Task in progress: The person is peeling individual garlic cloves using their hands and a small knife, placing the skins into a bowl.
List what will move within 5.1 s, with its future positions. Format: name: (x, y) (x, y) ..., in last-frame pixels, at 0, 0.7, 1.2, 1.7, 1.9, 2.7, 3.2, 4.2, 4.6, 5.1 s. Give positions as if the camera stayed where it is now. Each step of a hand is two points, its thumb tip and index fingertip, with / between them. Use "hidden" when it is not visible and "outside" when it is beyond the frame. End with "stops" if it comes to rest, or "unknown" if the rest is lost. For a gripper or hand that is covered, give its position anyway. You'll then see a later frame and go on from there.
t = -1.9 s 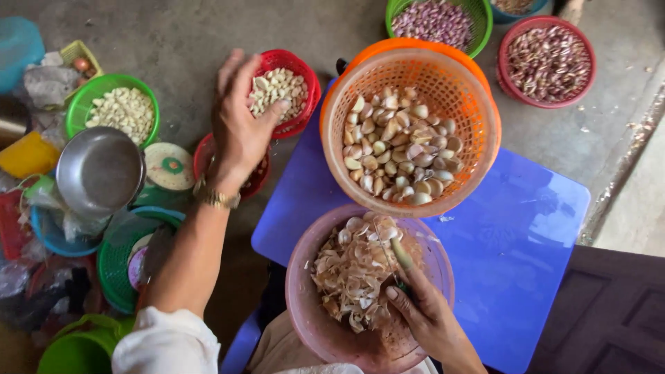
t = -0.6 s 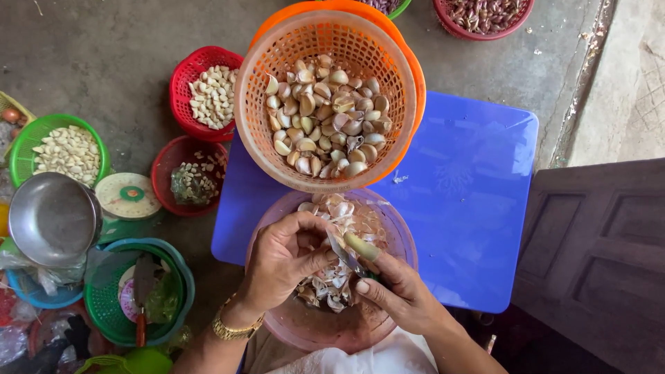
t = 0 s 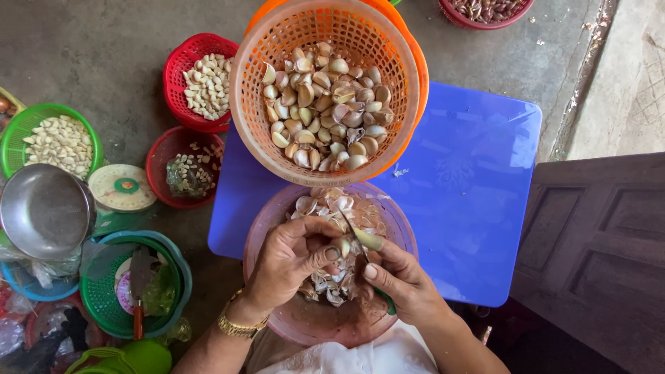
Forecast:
small green-handled knife: (366, 257) (367, 261) (364, 266) (363, 252) (372, 252) (330, 266) (329, 259) (329, 253) (331, 259) (346, 252)
garlic clove: (343, 247) (337, 247) (337, 235) (334, 241) (325, 240) (307, 246) (308, 247) hidden hidden hidden
left hand: (338, 253)/(341, 233) (320, 250)/(321, 243) (327, 242)/(334, 220) (327, 253)/(330, 232) (320, 255)/(324, 230) (312, 261)/(303, 241) (322, 257)/(311, 246) (317, 145)/(317, 130) (365, 168)/(364, 159) (331, 166)/(336, 154)
right hand: (368, 271)/(356, 234) (373, 279)/(353, 230) (362, 276)/(348, 232) (367, 268)/(354, 232) (375, 269)/(366, 232) (338, 286)/(326, 238) (338, 279)/(322, 239) (338, 279)/(328, 239) (339, 285)/(336, 229) (347, 269)/(342, 219)

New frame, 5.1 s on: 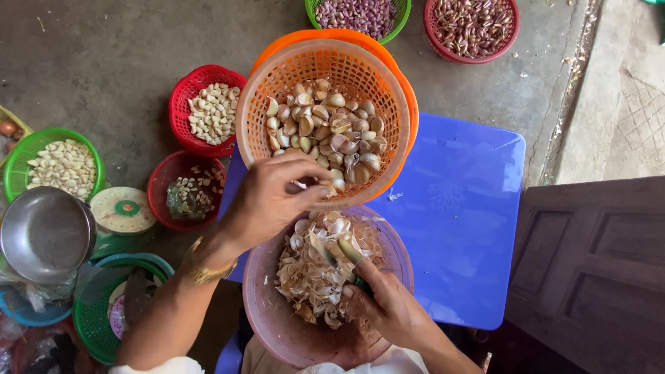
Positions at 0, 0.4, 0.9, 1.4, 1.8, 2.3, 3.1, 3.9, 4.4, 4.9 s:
small green-handled knife: (343, 270) (355, 296) (353, 285) (337, 279) (334, 281) (331, 276) (355, 279) (347, 301) (359, 283) (346, 283)
garlic clove: (328, 189) (319, 245) (318, 252) (313, 260) (309, 263) (312, 266) (316, 270) (325, 275) (317, 261) (323, 267)
left hand: (328, 189)/(333, 177) (312, 252)/(318, 237) (318, 264)/(315, 235) (317, 270)/(321, 252) (321, 273)/(312, 263) (315, 283)/(309, 266) (306, 274)/(308, 263) (325, 294)/(310, 273) (306, 264)/(314, 249) (310, 269)/(319, 254)
right hand: (345, 287)/(340, 238) (352, 286)/(335, 240) (350, 287)/(339, 242) (344, 293)/(329, 251) (339, 298)/(326, 257) (334, 297)/(318, 256) (353, 294)/(329, 252) (347, 315)/(332, 257) (358, 296)/(348, 245) (347, 299)/(330, 260)

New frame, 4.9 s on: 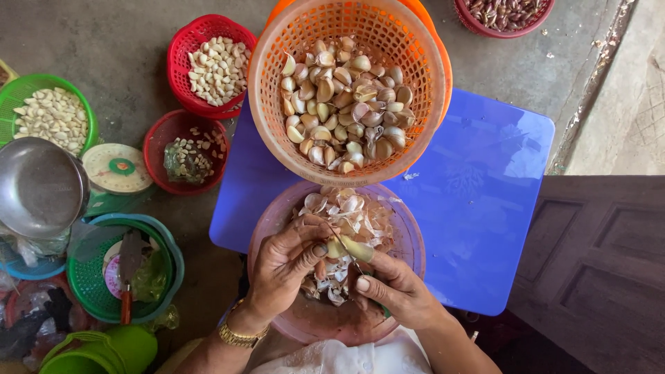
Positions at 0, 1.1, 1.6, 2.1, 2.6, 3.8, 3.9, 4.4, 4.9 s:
small green-handled knife: (359, 267) (349, 268) (350, 266) (347, 271) (356, 267) (349, 277) (349, 275) (364, 278) (349, 282)
garlic clove: (336, 248) (327, 247) (331, 247) (328, 255) (320, 264) (335, 258) (334, 258) (333, 263) (335, 257)
left hand: (323, 250)/(333, 234) (328, 261)/(323, 240) (337, 259)/(328, 247) (338, 262)/(327, 256) (317, 265)/(325, 251) (335, 278)/(335, 239) (339, 278)/(336, 249) (336, 279)/(336, 247) (333, 280)/(334, 245)
right hand: (359, 283)/(342, 241) (352, 286)/(339, 239) (351, 283)/(337, 241) (351, 290)/(340, 243) (356, 282)/(363, 218) (353, 295)/(345, 243) (353, 294)/(344, 244) (366, 287)/(348, 247) (355, 299)/(345, 244)

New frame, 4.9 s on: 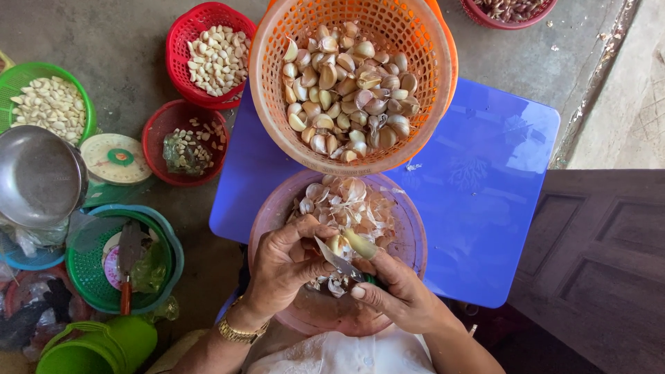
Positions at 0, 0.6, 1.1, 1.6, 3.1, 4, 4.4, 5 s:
small green-handled knife: (350, 270) (350, 265) (363, 262) (369, 257) (364, 251) (385, 262) (356, 263) (365, 263)
garlic clove: (336, 245) (336, 247) (336, 249) (325, 234) hidden hidden hidden hidden
garlic clove: hidden hidden hidden hidden hidden (359, 170) (340, 249) (355, 259)
left hand: (334, 267)/(335, 233) (339, 268)/(329, 253) (334, 264)/(337, 236) (319, 244)/(327, 221) (356, 103)/(374, 83) (361, 180)/(359, 163) (345, 258)/(340, 241) (354, 265)/(354, 254)
right hand: (357, 287)/(346, 232) (352, 280)/(343, 235) (364, 272)/(349, 233) (361, 267)/(368, 204) (354, 259)/(356, 209) (381, 263)/(379, 213) (361, 282)/(354, 235) (364, 273)/(351, 232)

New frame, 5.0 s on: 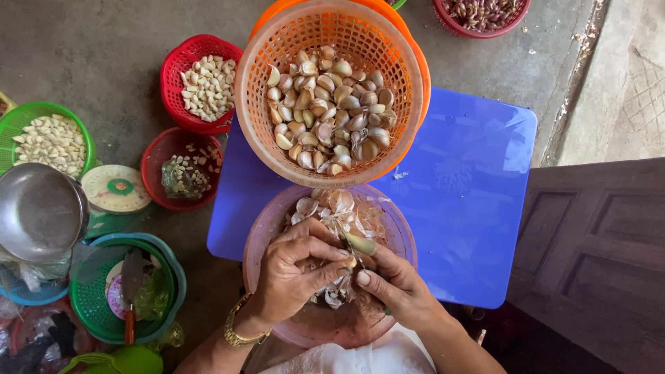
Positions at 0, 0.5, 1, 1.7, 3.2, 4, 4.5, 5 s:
small green-handled knife: (359, 266) (373, 249) (362, 273) (357, 267) (353, 274) (351, 282) (349, 277) (348, 274)
garlic clove: (348, 262) (323, 252) (330, 250) (333, 249) (330, 262) (334, 264) (329, 269) (332, 264)
left hand: (348, 267)/(347, 257) (313, 250)/(321, 242) (326, 264)/(328, 238) (324, 260)/(324, 236) (320, 272)/(321, 249) (334, 280)/(326, 262) (338, 276)/(322, 270) (339, 274)/(327, 262)
right hand: (360, 276)/(345, 237) (367, 260)/(361, 217) (353, 285)/(343, 233) (356, 282)/(342, 235) (357, 285)/(332, 259) (356, 301)/(342, 250) (355, 298)/(335, 256) (353, 292)/(336, 261)

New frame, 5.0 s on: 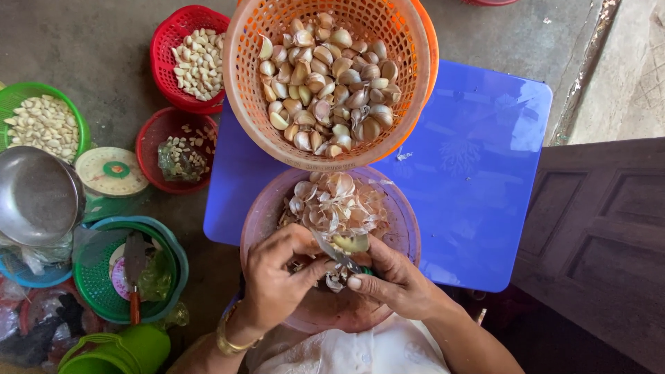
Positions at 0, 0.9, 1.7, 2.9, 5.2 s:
small green-handled knife: (347, 262) (367, 237) (355, 248) (370, 227) (380, 236)
garlic clove: (330, 252) (327, 244) (330, 246) (309, 242) hidden
left hand: (337, 263)/(325, 250) (323, 255)/(322, 231) (323, 253)/(328, 228) (307, 246)/(311, 230) (261, 25)/(278, 27)
right hand: (352, 281)/(334, 248) (368, 253)/(358, 219) (361, 268)/(348, 232) (367, 238)/(363, 199) (364, 247)/(361, 209)

